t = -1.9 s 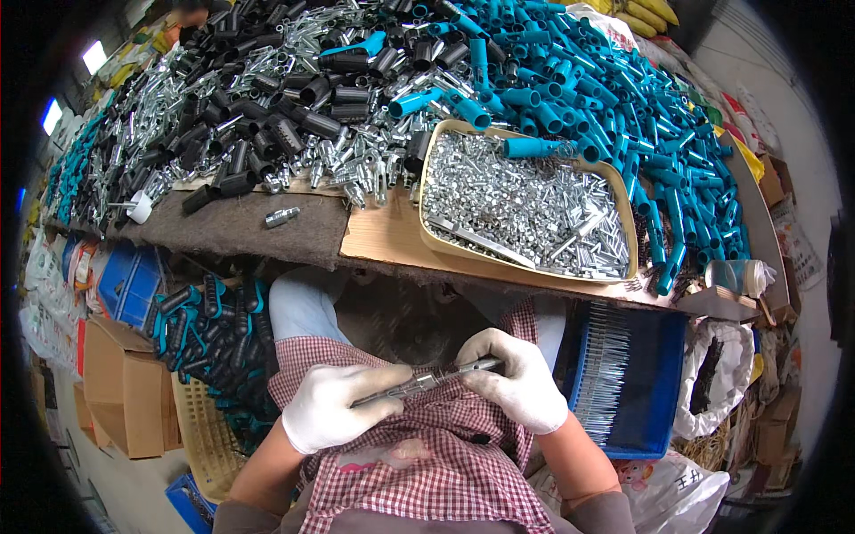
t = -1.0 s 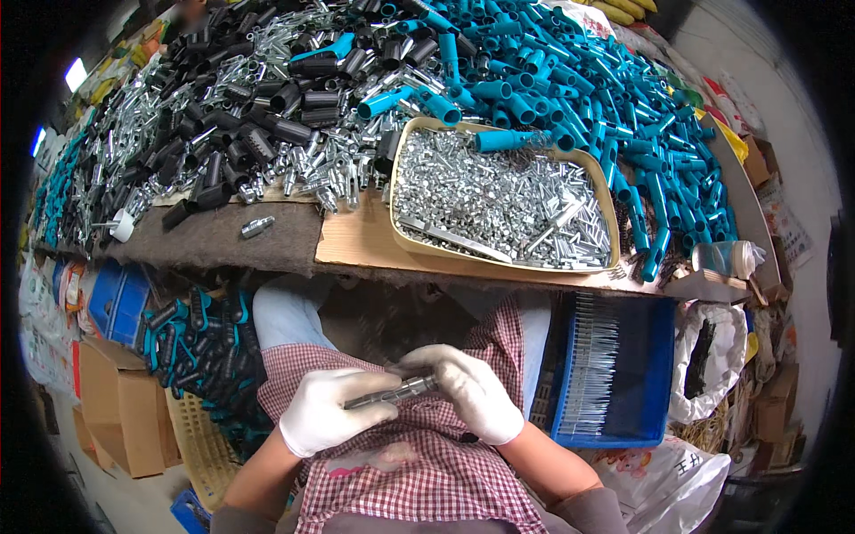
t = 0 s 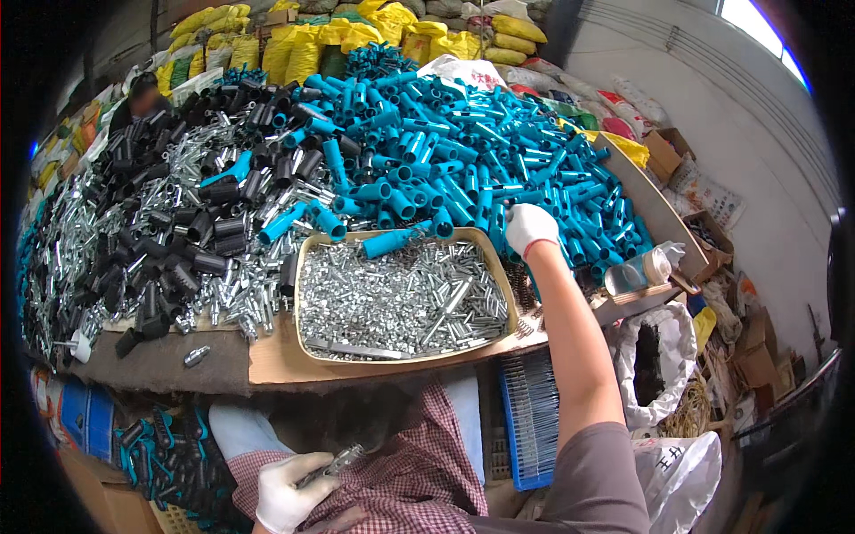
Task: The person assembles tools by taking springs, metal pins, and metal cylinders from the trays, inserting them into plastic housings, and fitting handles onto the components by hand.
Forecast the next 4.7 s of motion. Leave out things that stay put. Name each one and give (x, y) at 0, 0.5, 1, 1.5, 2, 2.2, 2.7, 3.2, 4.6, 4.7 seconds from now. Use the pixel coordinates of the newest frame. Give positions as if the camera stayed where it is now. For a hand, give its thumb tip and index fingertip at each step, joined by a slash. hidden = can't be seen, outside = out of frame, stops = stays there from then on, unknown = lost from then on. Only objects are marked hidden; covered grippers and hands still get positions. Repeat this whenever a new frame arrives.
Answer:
metal shaft assembly: (334, 465) (346, 463) (341, 481) (328, 505) (337, 515) hidden hidden hidden hidden hidden
teal plastic housing: hidden (536, 243) (401, 456) (366, 492) (368, 497) (359, 497) (362, 463) (328, 468) (333, 483) (331, 483)
small metal pin: hidden hidden hidden hidden hidden hidden hidden (338, 456) (346, 472) (343, 472)
left hand: (333, 484)/(326, 463) (346, 483)/(338, 460) (343, 497)/(336, 471) (360, 517)/(352, 481) (371, 521)/(360, 483) (383, 513)/(372, 473) (367, 494)/(349, 455) (352, 482)/(333, 446) (340, 501)/(327, 484) (340, 500)/(326, 483)
right hand: (504, 213)/(506, 214) (535, 266)/(547, 251) (420, 470)/(405, 440) (379, 497)/(358, 464) (380, 500)/(356, 465) (372, 498)/(349, 465) (346, 292)/(350, 284) (341, 455)/(343, 439) (348, 465)/(352, 459) (343, 471)/(347, 462)

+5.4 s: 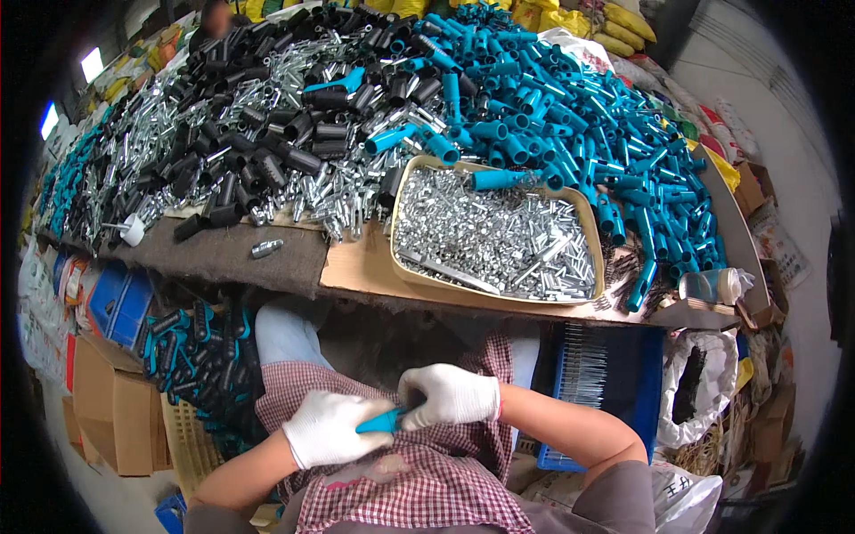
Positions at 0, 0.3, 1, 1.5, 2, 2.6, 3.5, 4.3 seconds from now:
teal plastic housing: (381, 422) (391, 403) (424, 392) (426, 391) (416, 399) (409, 408) (400, 376) (336, 333)
left hand: (387, 437)/(385, 406) (395, 418)/(401, 387) (409, 416)/(411, 378) (409, 413)/(412, 378) (404, 421)/(408, 365) (407, 426)/(408, 367) (387, 400)/(385, 366) (334, 373)/(332, 340)
right hand: (404, 426)/(406, 402) (409, 394)/(417, 370) (487, 256)/(495, 251) (484, 254)/(493, 246) (422, 376)/(423, 366) (425, 425)/(421, 391) (493, 266)/(494, 256) (327, 342)/(333, 319)

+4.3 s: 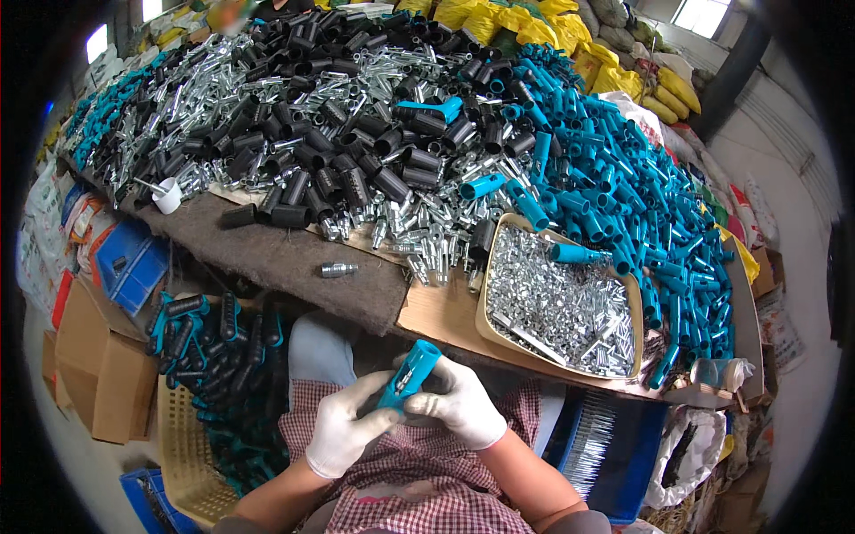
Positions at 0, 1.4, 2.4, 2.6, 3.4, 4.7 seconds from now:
teal plastic housing: (407, 376) (441, 445) (483, 435) (493, 437) (495, 437) (446, 353)
black ribbed grip sleeve: (482, 239) (484, 422) (473, 446) (482, 445) (478, 445) (426, 361)
left hand: (396, 413)/(394, 379) (431, 461)/(435, 434) (478, 464)/(463, 432) (487, 467)/(474, 431) (484, 463)/(471, 435) (444, 371)/(432, 351)
right hand: (410, 390)/(408, 362) (512, 403)/(504, 402) (628, 373)/(633, 370) (620, 372)/(623, 374) (629, 362)/(637, 362) (471, 357)/(465, 327)

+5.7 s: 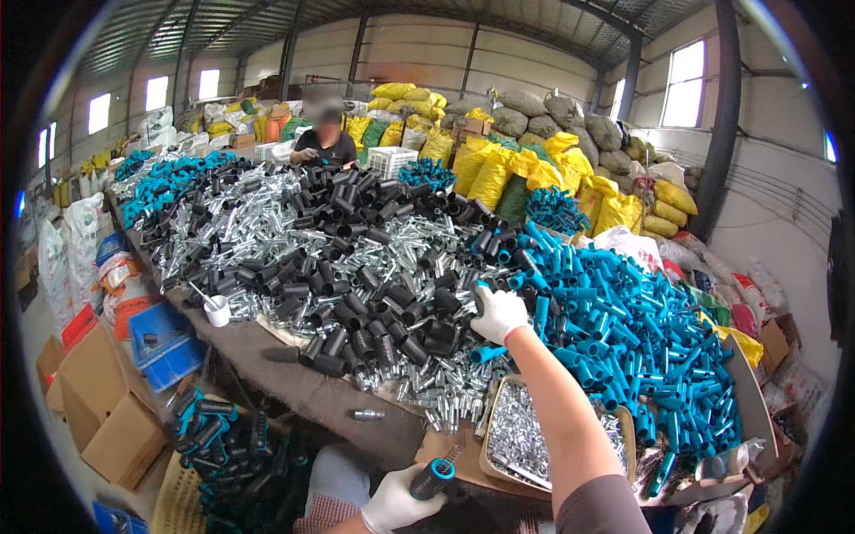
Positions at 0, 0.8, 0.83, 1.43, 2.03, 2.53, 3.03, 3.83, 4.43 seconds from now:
teal plastic housing: (440, 470) (464, 531) (463, 533) outside outside hidden hidden outside (466, 528)
black ribbed grip sleeve: (427, 482) outside outside outside outside outside outside outside hidden
coil spring: (453, 454) (475, 525) (474, 527) hidden hidden hidden hidden hidden hidden
teal and black pistol handle: (481, 294) (530, 473) (531, 476) outside (498, 528) (478, 531) outside outside outside
shiny metal cylinder: hidden hidden hidden hidden hidden hidden hidden (431, 518) (448, 501)
left hand: (446, 498)/(440, 473) outside outside outside outside outside outside (452, 505)/(459, 491) (431, 470)/(430, 468)
right hand: (477, 320)/(483, 293) (571, 482)/(535, 460) (568, 488)/(534, 463) outside (552, 521)/(513, 498) outside/(514, 526) (558, 528)/(517, 521) outside outside/(465, 496)

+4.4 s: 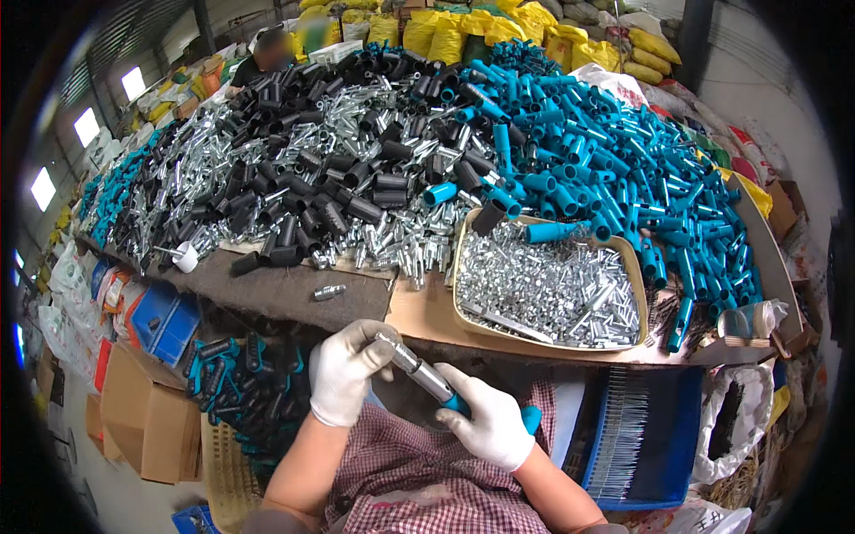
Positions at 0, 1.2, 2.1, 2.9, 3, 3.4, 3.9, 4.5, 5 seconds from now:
teal plastic housing: (454, 405) (471, 424) hidden hidden hidden hidden hidden hidden hidden
teal and black pistol handle: (526, 419) hidden hidden (508, 397) (491, 404) hidden hidden hidden hidden
shiny metal cylinder: (422, 374) (430, 408) hidden hidden hidden hidden hidden hidden hidden
left hand: (386, 339)/(393, 337) (402, 396)/(405, 387) (451, 458)/(460, 462) (419, 419)/(439, 418) (424, 464)/(440, 460) (431, 495)/(438, 492) (504, 479)/(502, 473) (501, 448)/(497, 460) (501, 424)/(503, 426)
right hand: (440, 417)/(444, 365) (446, 441)/(437, 408) (428, 468)/(411, 457) (420, 435)/(408, 408) (422, 456)/(402, 432) (391, 470)/(371, 447) (304, 473)/(282, 461) (312, 433)/(299, 420) (322, 398)/(318, 388)

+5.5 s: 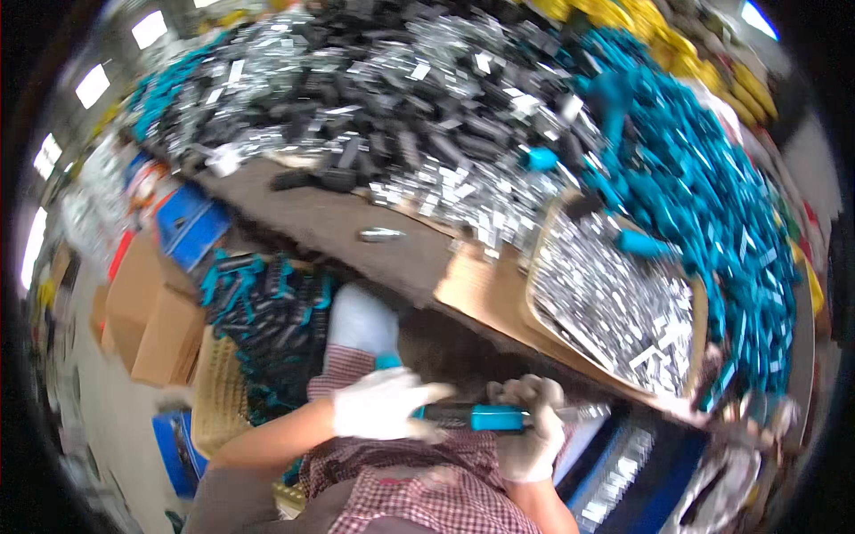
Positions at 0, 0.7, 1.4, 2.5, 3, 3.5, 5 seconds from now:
teal plastic housing: (497, 418) hidden hidden hidden (352, 353) hidden hidden
black ribbed grip sleeve: (449, 415) hidden hidden hidden (325, 355) hidden hidden
teal and black pistol handle: (401, 387) (449, 409) (462, 407) hidden (266, 361) hidden hidden
left hand: (441, 437)/(451, 385) (435, 433)/(442, 403) (460, 424)/(461, 397) (471, 394)/(468, 387) (257, 400)/(257, 357) (263, 443)/(254, 449) (474, 160)/(468, 156)
right hand: (546, 392)/(533, 388) (464, 363)/(467, 351) unknown

